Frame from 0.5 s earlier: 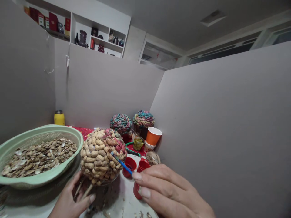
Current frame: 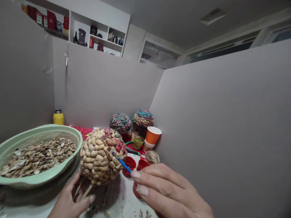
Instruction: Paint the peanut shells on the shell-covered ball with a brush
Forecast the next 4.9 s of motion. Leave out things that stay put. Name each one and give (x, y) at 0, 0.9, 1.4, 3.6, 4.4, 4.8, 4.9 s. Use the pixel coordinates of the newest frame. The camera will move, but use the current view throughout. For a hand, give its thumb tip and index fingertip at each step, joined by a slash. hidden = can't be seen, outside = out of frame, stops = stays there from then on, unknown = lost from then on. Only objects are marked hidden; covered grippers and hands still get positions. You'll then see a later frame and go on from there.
peanut-shell ball on a stick stem: (103, 156) (102, 155) (101, 154) (95, 151) (99, 157) (102, 160) (103, 160)
blue paintbrush: (129, 170) (130, 170) (129, 169) (143, 159) (138, 165) (143, 160) (145, 159)
left hand: (93, 191)/(89, 170) (94, 190)/(90, 171) (94, 190)/(90, 173) (92, 185)/(83, 199) (93, 187)/(92, 183) (94, 191)/(94, 177) (95, 194)/(94, 176)
right hand: (156, 211)/(135, 192) (156, 215)/(138, 191) (153, 211)/(136, 189) (144, 158)/(142, 158) (137, 164)/(134, 165) (142, 158)/(142, 159) (144, 156)/(144, 158)

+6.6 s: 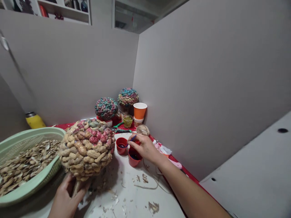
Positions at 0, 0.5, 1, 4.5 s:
blue paintbrush: (130, 140) (132, 137) (146, 126) (140, 135)
left hand: (87, 183)/(83, 174) (89, 182)/(85, 172) (87, 181)/(84, 167) (87, 180)/(84, 170)
right hand: (129, 141)/(128, 143) (131, 135)/(133, 136) (149, 122)/(151, 124) (139, 133)/(138, 138)

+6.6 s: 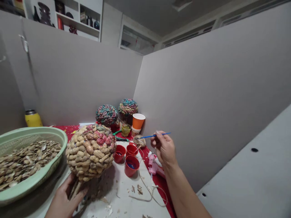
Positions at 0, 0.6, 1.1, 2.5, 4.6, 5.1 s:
blue paintbrush: hidden (148, 150) (142, 158) (133, 174) hidden hidden

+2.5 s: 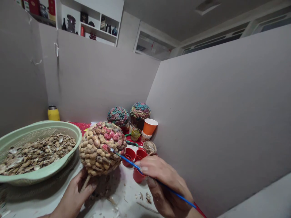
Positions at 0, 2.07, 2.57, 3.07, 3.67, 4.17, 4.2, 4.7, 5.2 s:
blue paintbrush: (150, 176) hidden hidden hidden (148, 183) stops

